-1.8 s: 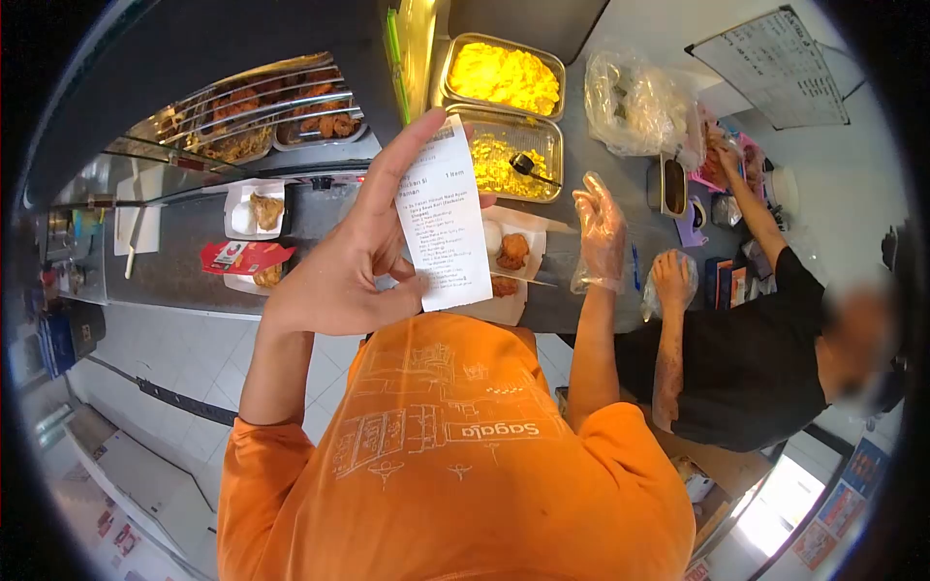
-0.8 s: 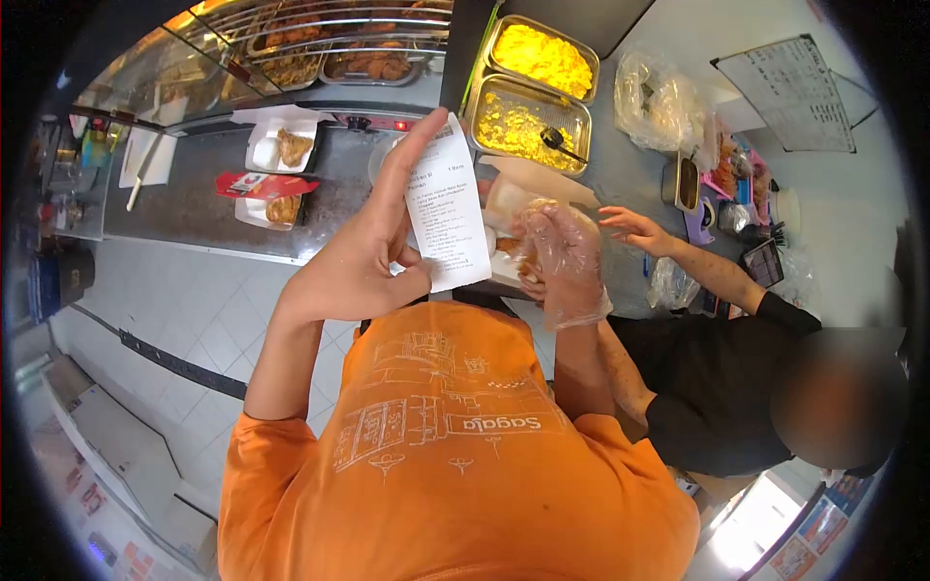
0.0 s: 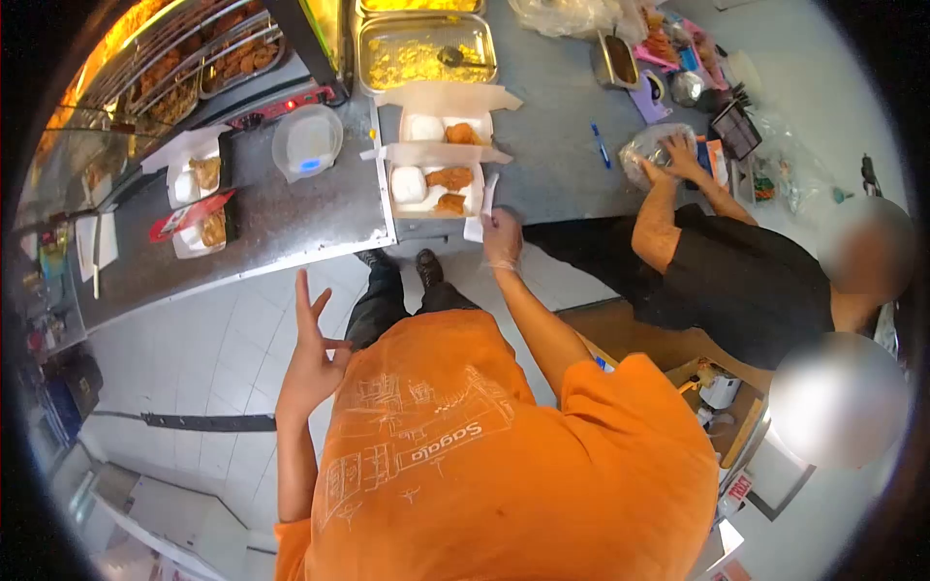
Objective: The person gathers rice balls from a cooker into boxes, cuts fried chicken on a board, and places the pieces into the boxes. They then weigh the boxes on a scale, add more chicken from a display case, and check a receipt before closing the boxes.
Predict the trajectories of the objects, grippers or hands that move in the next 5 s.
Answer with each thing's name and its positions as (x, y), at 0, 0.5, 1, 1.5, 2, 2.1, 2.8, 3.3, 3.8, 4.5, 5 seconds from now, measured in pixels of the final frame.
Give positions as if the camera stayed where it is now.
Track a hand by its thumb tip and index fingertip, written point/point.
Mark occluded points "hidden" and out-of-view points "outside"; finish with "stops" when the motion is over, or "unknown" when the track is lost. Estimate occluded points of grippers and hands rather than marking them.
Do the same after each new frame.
long white order receipt: (481, 211) (451, 228) stops
green and orange paper snack box: hidden hidden hidden hidden hidden hidden (33, 363) (36, 339) (29, 343) hidden (54, 388)
left hand: (340, 348)/(302, 269) (284, 404)/(232, 362) (159, 437)/(152, 424) (138, 427)/(140, 424) (160, 438)/(164, 439) (149, 434)/(154, 436) (47, 385)/(50, 386) (39, 343)/(35, 334) (33, 346)/(29, 336) (35, 384)/(39, 381) (53, 382)/(56, 381)
right hand: (485, 218)/(491, 221) (470, 219)/(491, 220) (141, 381)/(141, 367) (73, 384)/(73, 379) (59, 387)/(60, 385) (58, 391)/(60, 389) (37, 358)/(39, 356) unknown

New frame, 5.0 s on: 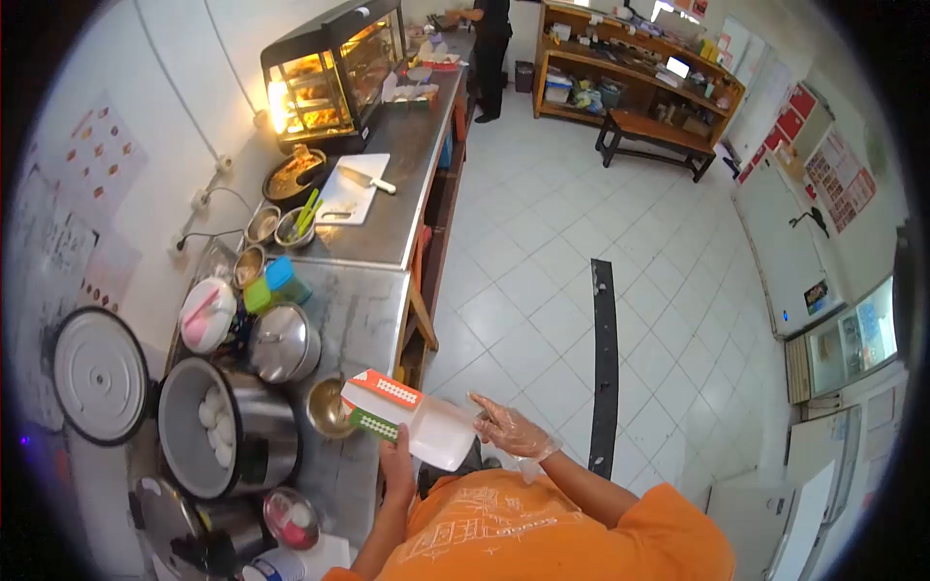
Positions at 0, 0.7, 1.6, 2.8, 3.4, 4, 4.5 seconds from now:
green and orange paper snack box: (411, 417) (482, 128) (399, 126) stops
sliding glass display case door: (354, 79) (354, 79) (354, 79) (363, 76) (369, 66) stops
left hand: (399, 424)/(407, 422) (474, 119)/(474, 126) (395, 125)/(382, 130) (382, 68)/(372, 65) (433, 114)/(426, 113) (423, 122)/(417, 123) (423, 120)/(418, 122)
right hand: (476, 421)/(475, 401) (586, 321)/(583, 326) (476, 54)/(476, 57) (417, 63)/(412, 67) (350, 117)/(348, 113) (351, 117)/(342, 110) (354, 116)/(349, 119)

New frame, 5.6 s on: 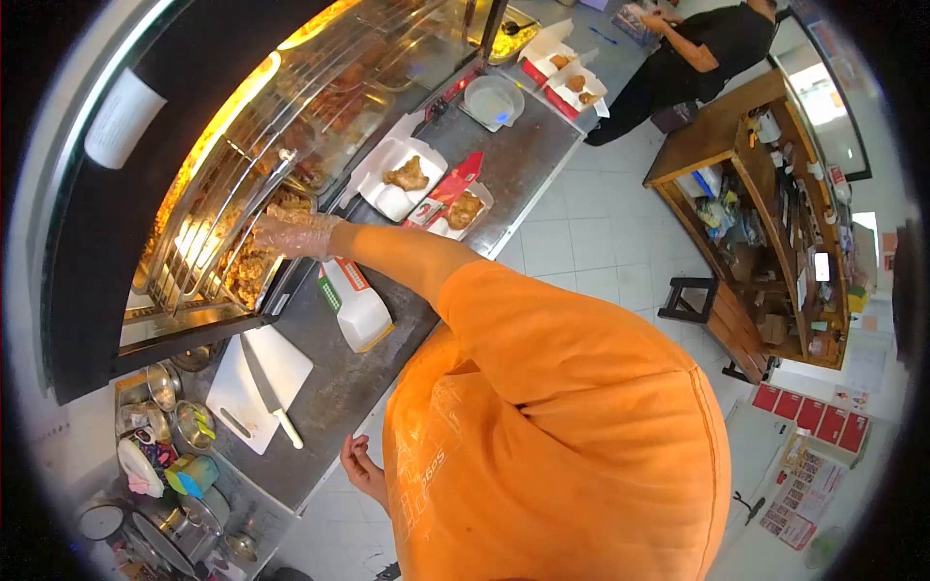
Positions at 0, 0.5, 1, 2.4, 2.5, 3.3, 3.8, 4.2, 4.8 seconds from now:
handful of crispy fried chicken bits: hidden (286, 211) (430, 149) (602, 89) (604, 92) (599, 92) (601, 95) (596, 96) (499, 114)
left hand: (355, 448)/(349, 437) (376, 426)/(372, 414) (473, 260)/(476, 252) (527, 145)/(502, 125) (529, 148)/(506, 131) (505, 147)/(481, 146) (547, 148)/(521, 126) (546, 148)/(521, 125) (534, 216)/(517, 202)
right hand: (279, 244)/(260, 239) (278, 236)/(278, 225) (411, 164)/(403, 156) (592, 75)/(587, 81) (595, 77)/(589, 83) (590, 76)/(585, 81) (593, 79)/(586, 83) (587, 80)/(580, 85) (487, 107)/(482, 104)

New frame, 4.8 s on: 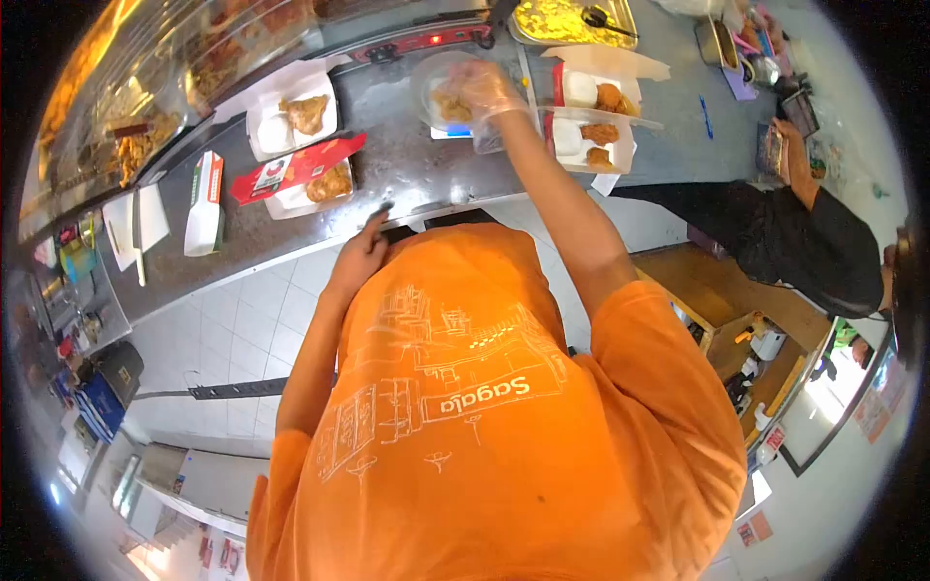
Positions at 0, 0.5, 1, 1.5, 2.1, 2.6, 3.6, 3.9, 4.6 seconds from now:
left hand: (384, 243)/(386, 214) (308, 334)/(307, 324) (234, 362)/(238, 356) (238, 363)/(243, 358) (210, 343)/(215, 336) (218, 324)/(220, 317) (162, 273)/(167, 261) (164, 283)/(168, 272) (185, 291)/(187, 278)
right hand: (446, 86)/(452, 77) (432, 146)/(431, 135) (179, 272)/(177, 262) (127, 203)/(125, 193) (130, 188)/(127, 181) (484, 116)/(504, 111) (135, 158)/(139, 152) (144, 143)/(141, 135) (175, 119)/(180, 115)

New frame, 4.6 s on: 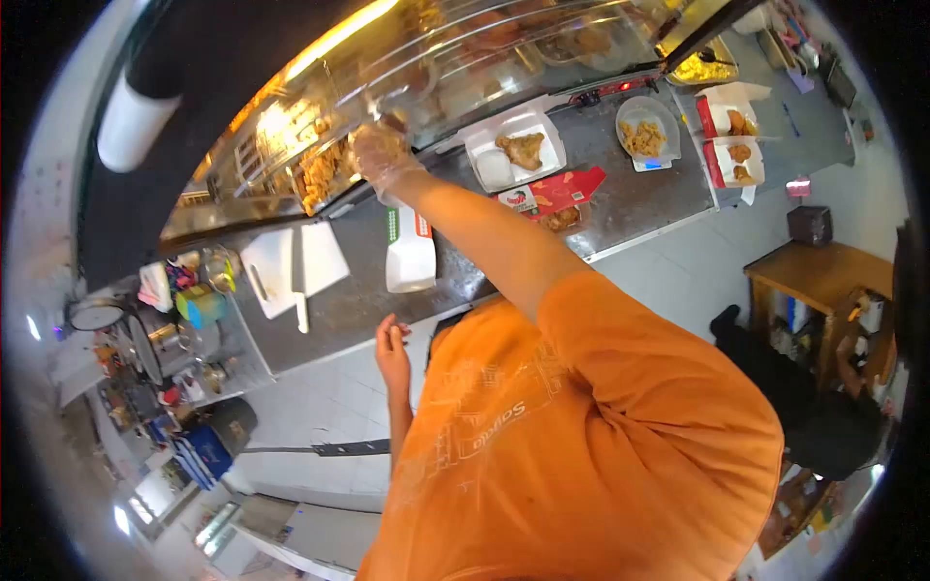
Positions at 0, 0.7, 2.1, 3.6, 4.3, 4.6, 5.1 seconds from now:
green and orange paper snack box: (410, 248) (410, 248) (414, 249) (426, 261) (671, 148) (697, 142) (686, 137)
clear round plastic bowl: (647, 128) (647, 128) (644, 133) (558, 268) (812, 278) (812, 277) (745, 219)
handful of crispy fried chicken bits: (642, 138) (642, 138) (642, 138) (426, 274) (652, 170) (682, 161) (686, 160)
left hand: (395, 328)/(394, 315) (383, 338)/(381, 326) (401, 281)/(399, 276) (394, 276)/(401, 253) (646, 167)/(641, 154) (679, 154)/(659, 138) (671, 210)/(666, 204)
right hand: (363, 150)/(367, 149) (351, 178)/(352, 175) (669, 155)/(675, 155) (561, 313)/(588, 293) (805, 307)/(806, 298) (806, 306)/(806, 296) (758, 244)/(748, 235)

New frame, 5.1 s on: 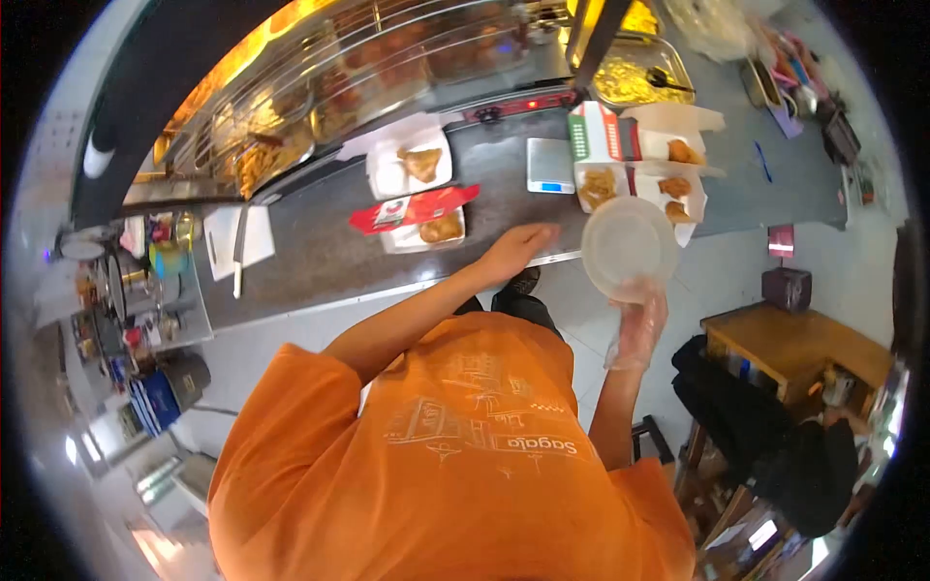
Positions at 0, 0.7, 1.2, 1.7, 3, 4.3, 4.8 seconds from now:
clear round plastic bowl: (629, 248) (539, 149) (511, 155) (520, 154) (495, 156) stops
small digital scale: (549, 166) (549, 166) (511, 166) (498, 169) stops
left hand: (543, 231)/(549, 226) (289, 285)/(301, 275) (300, 286)/(312, 277) (342, 280)/(353, 270) (335, 250)/(344, 240) (117, 156)/(100, 131) (116, 159)/(102, 133)
right hand: (646, 279)/(640, 269) (569, 173)/(578, 179) (548, 158)/(554, 163) (555, 172)/(554, 175) (523, 213)/(527, 197) (384, 285)/(375, 266) (431, 234)/(419, 215)

